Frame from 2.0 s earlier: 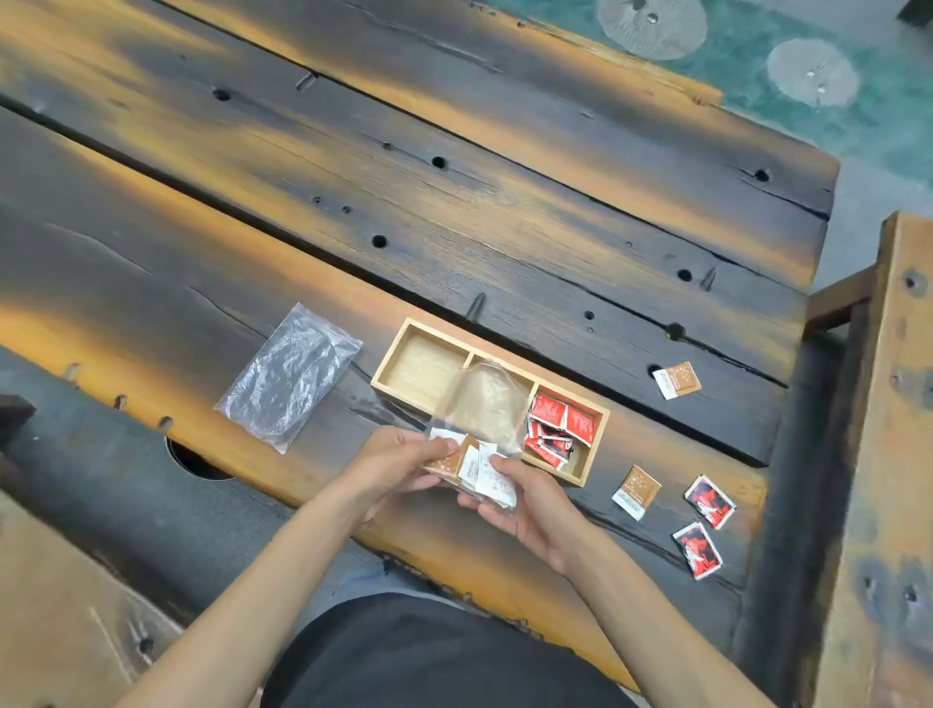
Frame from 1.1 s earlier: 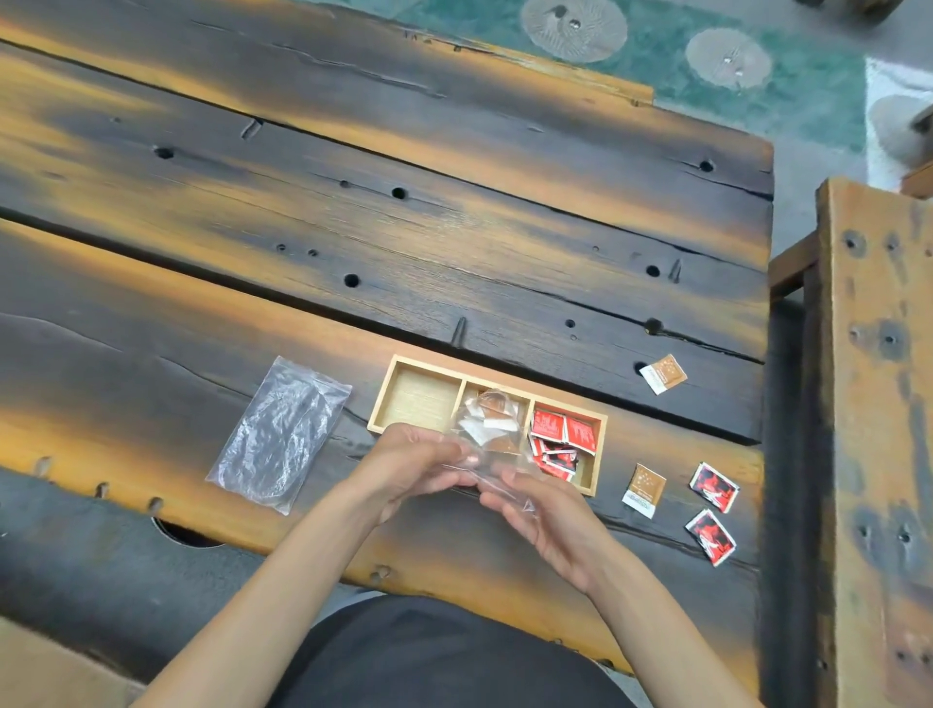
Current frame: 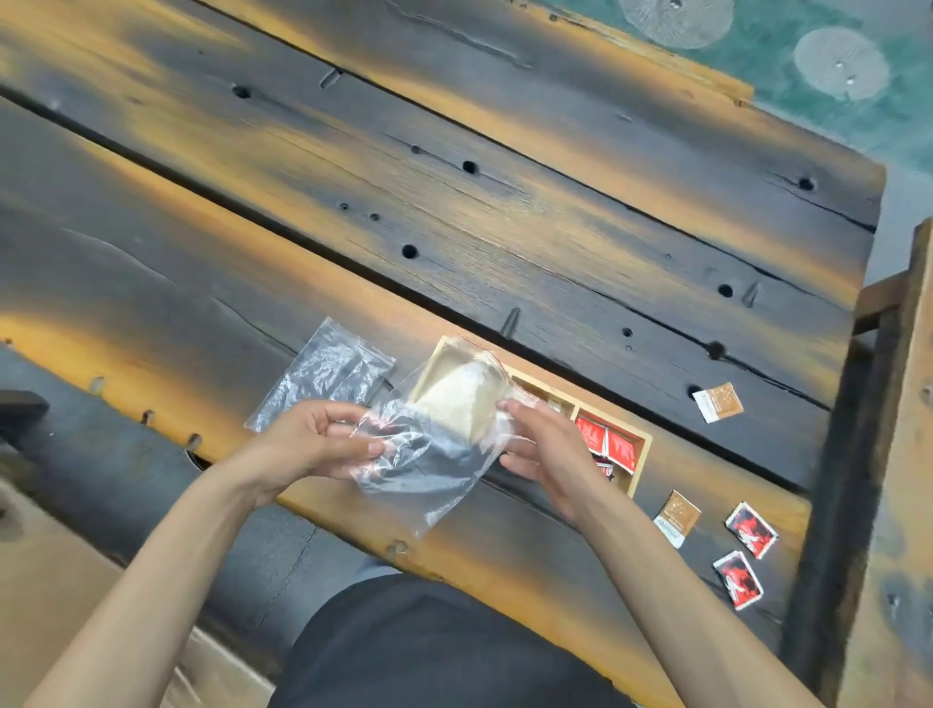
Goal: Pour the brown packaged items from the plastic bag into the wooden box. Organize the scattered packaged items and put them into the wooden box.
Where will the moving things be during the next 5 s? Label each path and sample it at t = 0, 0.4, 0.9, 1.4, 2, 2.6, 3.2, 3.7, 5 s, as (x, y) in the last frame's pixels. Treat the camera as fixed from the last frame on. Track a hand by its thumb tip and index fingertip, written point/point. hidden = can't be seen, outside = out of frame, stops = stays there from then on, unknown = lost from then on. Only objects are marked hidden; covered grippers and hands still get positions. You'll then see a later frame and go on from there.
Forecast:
clear plastic zip bag: (433, 435) (341, 398) (328, 397) (331, 379) (317, 395) stops
brown and white packet: (717, 403) (717, 403) (717, 403) (717, 403) (717, 403) (723, 403) (714, 413) (565, 372) (533, 403)
brown and white packet: (676, 518) (676, 518) (676, 518) (676, 518) (676, 518) (678, 513) (672, 516) (685, 502) (546, 411)
left hand: (385, 448)/(388, 427) (274, 432)/(268, 423) (263, 434)/(253, 429) (337, 396)/(314, 369) (647, 401)/(630, 358) (724, 405)/(710, 374) (712, 414)/(718, 405) (567, 378)/(559, 364) (523, 406)/(530, 408)
right hand: (505, 402)/(493, 406) (407, 363)/(396, 377) (389, 361)/(390, 375) (473, 360)/(475, 353) (749, 480)/(752, 463) (673, 524)/(692, 502) (674, 520)/(686, 504) (684, 495)/(682, 480) (553, 440)/(540, 423)

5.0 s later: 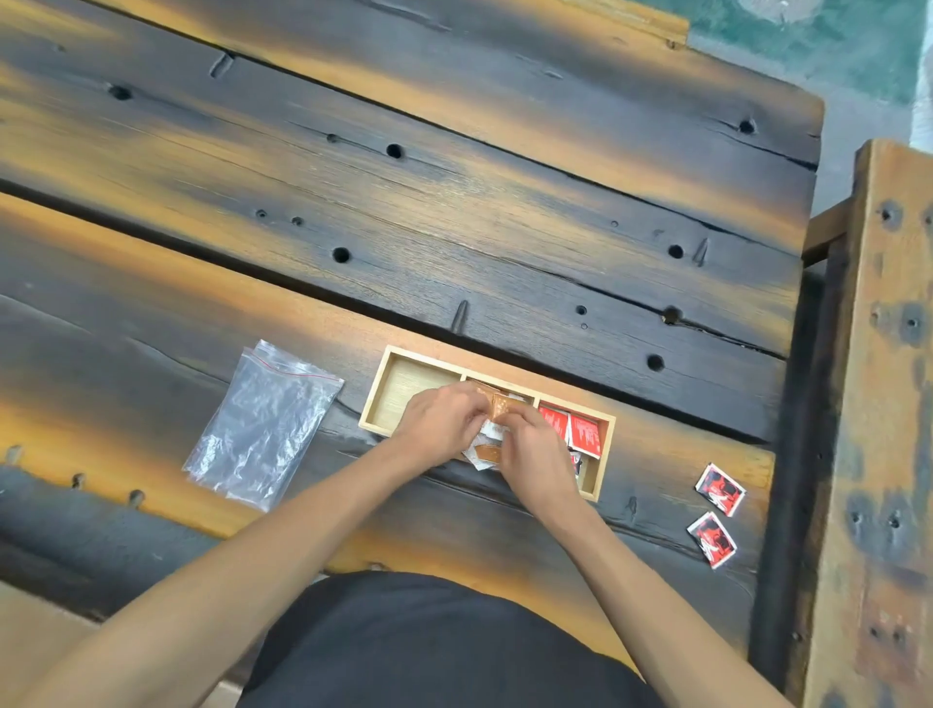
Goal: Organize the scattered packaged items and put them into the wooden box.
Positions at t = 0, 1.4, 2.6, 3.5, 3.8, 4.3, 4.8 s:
red and black packet: (720, 489) (720, 489) (720, 489) (720, 489) (720, 489) (735, 502) (729, 495)
left hand: (480, 410)/(488, 409) (489, 423)/(456, 420) (474, 447)/(481, 424) (657, 512)/(660, 464) (701, 513)/(737, 472) (725, 495)/(741, 480) (727, 497)/(731, 479)
right hand: (516, 439)/(501, 421) (510, 439)/(521, 435) (504, 475)/(495, 457) (718, 538)/(722, 502) (743, 559)/(753, 520) (713, 554)/(720, 522) (727, 547)/(728, 540)

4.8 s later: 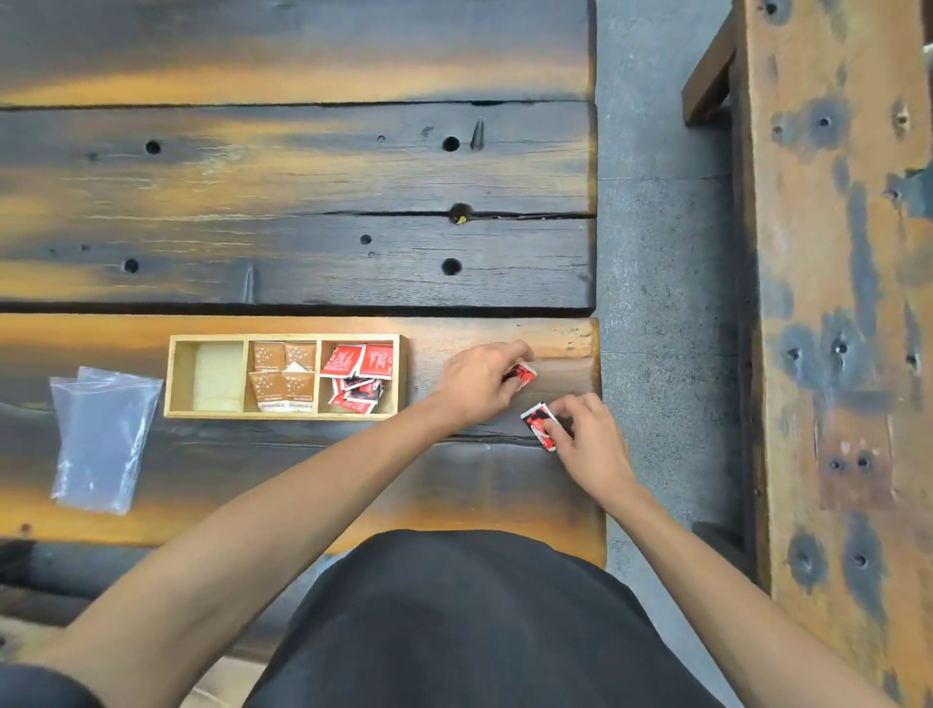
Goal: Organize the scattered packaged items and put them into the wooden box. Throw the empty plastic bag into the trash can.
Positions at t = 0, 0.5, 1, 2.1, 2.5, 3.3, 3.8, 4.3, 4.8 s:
clear plastic zip bag: (99, 374) (99, 374) (99, 374) (99, 374) (99, 374) (99, 374) (99, 374) (110, 390) (121, 406)
red and black packet: (520, 374) (306, 421) (307, 440) (343, 394) (349, 393) (339, 396) hidden hidden hidden
red and black packet: (542, 426) (419, 426) (362, 435) (367, 390) (371, 390) (368, 394) hidden hidden hidden
left hand: (516, 377)/(524, 358) (313, 417)/(313, 400) (313, 425)/(309, 414) (327, 393)/(344, 368) (336, 414)/(346, 367) (335, 413)/(335, 361) (271, 442)/(249, 384) (80, 529)/(40, 485) (66, 500)/(38, 459)
right hand: (546, 425)/(550, 418) (430, 417)/(416, 394) (367, 426)/(361, 410) (374, 393)/(380, 363) (380, 400)/(390, 374) (373, 392)/(379, 355) (322, 416)/(323, 368) (184, 490)/(160, 451) (118, 507)/(114, 474)

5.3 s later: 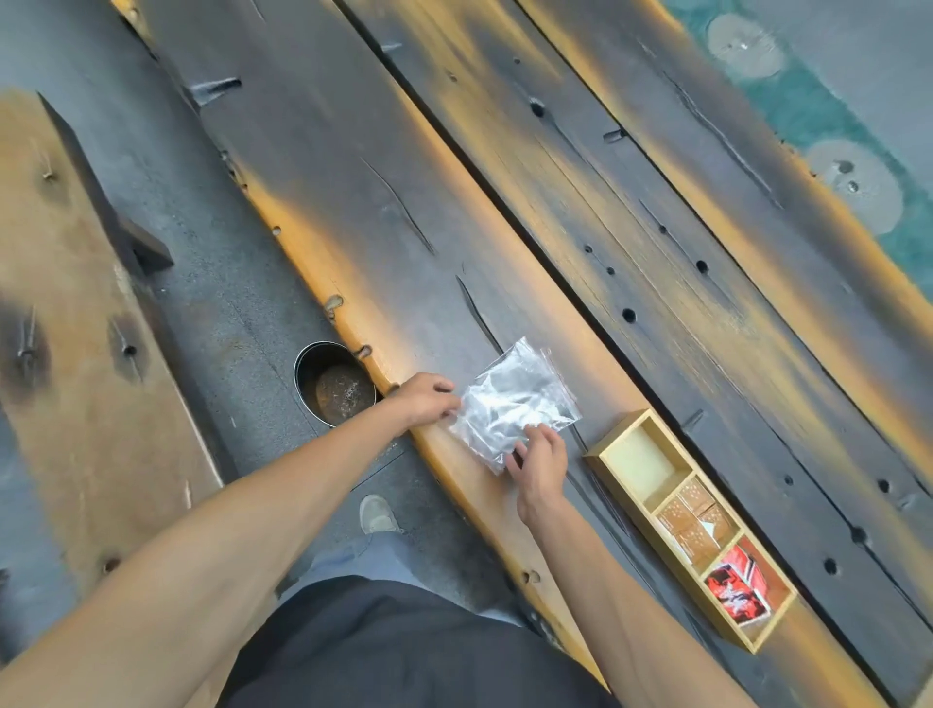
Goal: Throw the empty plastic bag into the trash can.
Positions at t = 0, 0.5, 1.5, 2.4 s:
clear plastic zip bag: (513, 404) (498, 406) (312, 419) (330, 410)
clear plastic zip bag: (516, 397) (501, 398) (318, 415) (334, 409)
left hand: (459, 406)/(457, 401) (461, 412)/(449, 406) (286, 433)/(282, 432) (307, 424)/(305, 425)
right hand: (526, 431)/(530, 428) (520, 446)/(517, 452) (332, 426)/(332, 418) (352, 418)/(357, 420)

